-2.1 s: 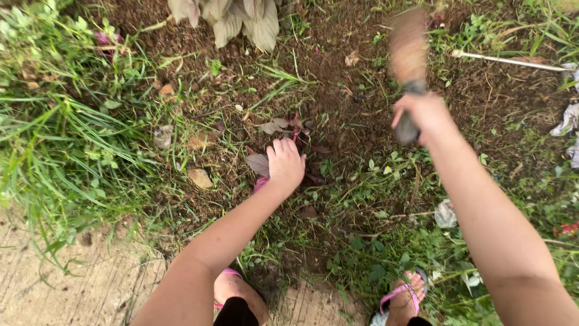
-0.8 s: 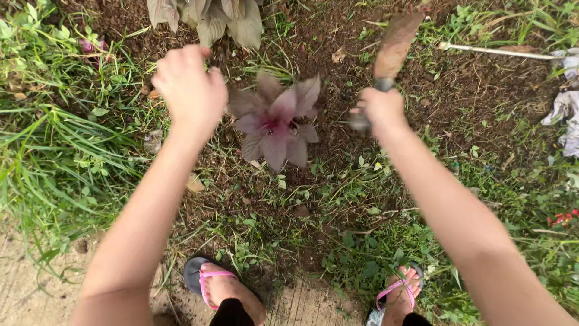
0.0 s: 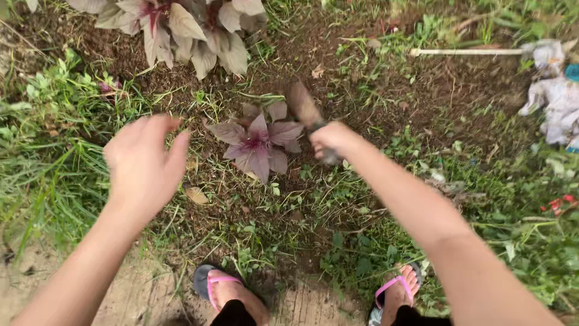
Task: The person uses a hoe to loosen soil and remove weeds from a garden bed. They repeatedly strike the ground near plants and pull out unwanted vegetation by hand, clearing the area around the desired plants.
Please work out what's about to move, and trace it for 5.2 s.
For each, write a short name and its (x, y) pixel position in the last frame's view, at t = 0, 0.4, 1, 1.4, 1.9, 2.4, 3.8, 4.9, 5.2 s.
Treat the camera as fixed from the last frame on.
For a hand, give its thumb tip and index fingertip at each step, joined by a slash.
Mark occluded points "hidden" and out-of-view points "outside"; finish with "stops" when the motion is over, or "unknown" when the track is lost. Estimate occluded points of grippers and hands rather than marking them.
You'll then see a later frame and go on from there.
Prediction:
rusty machete with black handle: (311, 120) (360, 117) (371, 121) (382, 113) (426, 139) (525, 216) outside (521, 79) (506, 61)
left hand: (185, 138)/(175, 128) (301, 84)/(298, 79) (282, 95)/(280, 98) (144, 117)/(133, 102) (198, 145)/(182, 116) (363, 111)/(350, 67) (342, 84)/(333, 47) (356, 88)/(345, 51) (365, 89)/(357, 54)
right hand: (313, 146)/(314, 147) (362, 140)/(365, 140) (377, 145)/(377, 139) (391, 139)/(392, 136) (426, 162)/(427, 161) (519, 240)/(513, 237) (567, 64)/(562, 74) (528, 78)/(523, 84) (498, 50)/(500, 51)

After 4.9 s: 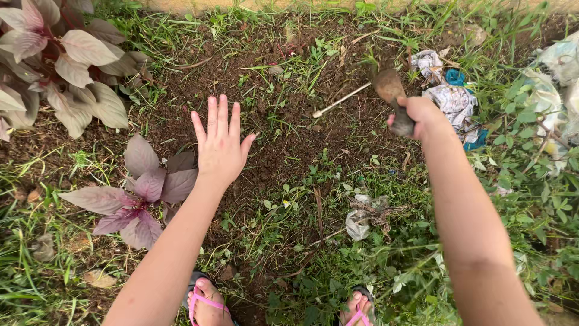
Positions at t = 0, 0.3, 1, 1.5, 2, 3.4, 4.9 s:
rusty machete with black handle: (395, 98) (381, 84) (377, 81) (363, 93) (347, 91) (326, 85) (299, 143)
left hand: (255, 135)/(234, 102) (266, 133)/(248, 101) (280, 133)/(264, 103) (277, 130)/(261, 100) (273, 131)/(256, 102) (229, 121)/(205, 91) (209, 114)/(182, 85)
right hand: (400, 96)/(398, 101) (372, 76)/(374, 76) (371, 87)/(384, 89) (354, 105)/(360, 107) (339, 108)/(340, 111) (331, 112)/(332, 100) (306, 167)/(307, 160)

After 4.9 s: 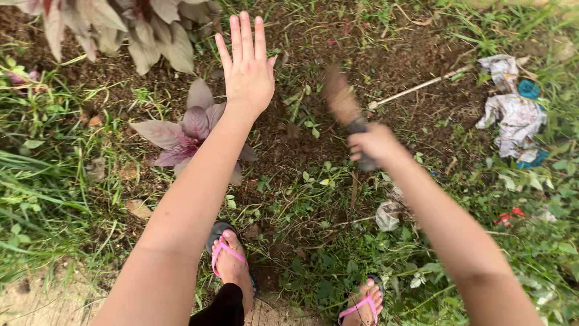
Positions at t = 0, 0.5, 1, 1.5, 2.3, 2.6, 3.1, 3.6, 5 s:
rusty machete with black handle: (351, 116) (311, 118) (289, 140) (363, 87) (297, 103) (347, 59) (438, 13) outside (544, 30)
left hand: (272, 61)/(254, 20) (237, 88)/(221, 48) (250, 78)/(234, 37) (244, 83)/(227, 44) (255, 77)/(236, 39) (270, 58)/(255, 15) outside outside outside
right hand: (352, 142)/(354, 135) (305, 145)/(308, 136) (279, 164)/(286, 158) (344, 104)/(346, 104) (295, 127)/(297, 127) (351, 92)/(352, 83) (422, 32)/(417, 38) (540, 52)/(539, 52) (526, 53)/(528, 55)

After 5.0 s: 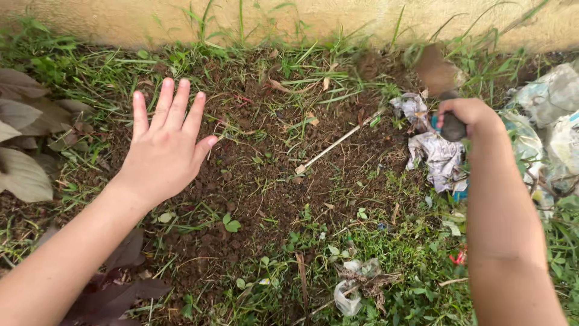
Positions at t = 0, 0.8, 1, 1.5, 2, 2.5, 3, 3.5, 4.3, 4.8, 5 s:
rusty machete with black handle: (444, 89) (454, 96) (448, 91) (451, 83) (441, 109) (464, 91) (448, 109) (405, 123) (301, 139) (400, 80) (324, 92)
left hand: (214, 140)/(198, 96) (216, 137)/(198, 92) (222, 141)/(205, 96) (265, 147)/(245, 98) (246, 143)/(219, 93) (241, 138)/(212, 86) (248, 138)/(220, 86) (245, 140)/(215, 90) (211, 105)/(176, 64) (162, 108)/(114, 63) (174, 108)/(131, 64)
right hand: (436, 111)/(439, 113) (430, 119)/(433, 120) (443, 113)/(445, 113) (440, 109)/(441, 111) (420, 130)/(420, 132) (441, 118)/(439, 127) (428, 130)/(426, 137) (392, 138)/(389, 144) (304, 173)/(304, 166) (383, 83)/(386, 83) (313, 114)/(314, 115)

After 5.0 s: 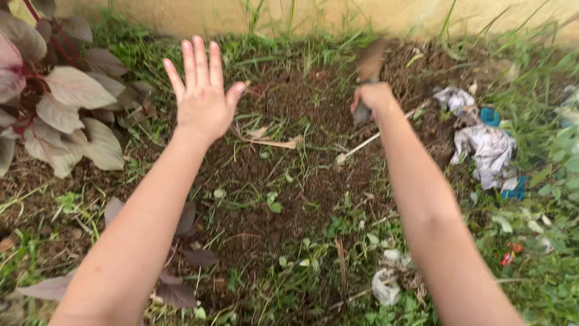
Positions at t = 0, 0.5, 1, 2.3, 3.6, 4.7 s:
rusty machete with black handle: (367, 78) (460, 69) (457, 71) (334, 96) (332, 122) (366, 114)
left hand: (242, 78)/(211, 39) (240, 82)/(208, 43) (240, 82)/(208, 42) (242, 78)/(211, 37) (230, 70)/(196, 30) (230, 56)/(195, 14)
right hand: (355, 99)/(355, 100) (432, 72)/(436, 71) (423, 78)/(422, 82) (321, 119)/(324, 115) (343, 152)/(343, 137) (374, 148)/(375, 139)

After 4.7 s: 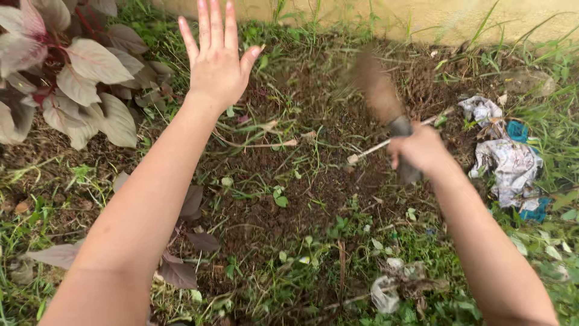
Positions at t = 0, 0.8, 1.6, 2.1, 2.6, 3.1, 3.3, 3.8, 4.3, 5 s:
rusty machete with black handle: (389, 113) (342, 74) (289, 87) (266, 72) (275, 90) (236, 27) (214, 58) (263, 89) (285, 132) (298, 137)
left hand: (258, 46)/(227, 2) (237, 55)/(212, 10) (228, 80)/(210, 40) (220, 86)/(202, 48) (206, 100)/(190, 65) (193, 93)/(175, 55) (203, 114)/(197, 89) (166, 117)/(170, 114) (231, 100)/(223, 84) (226, 60)/(220, 57)
right hand: (395, 148)/(396, 140) (317, 93)/(319, 97) (287, 104)/(290, 102) (264, 89)/(266, 87) (274, 112)/(277, 113) (254, 53)/(258, 41) (230, 86)/(231, 66) (294, 111)/(280, 88) (311, 164)/(317, 149) (322, 173)/(331, 160)

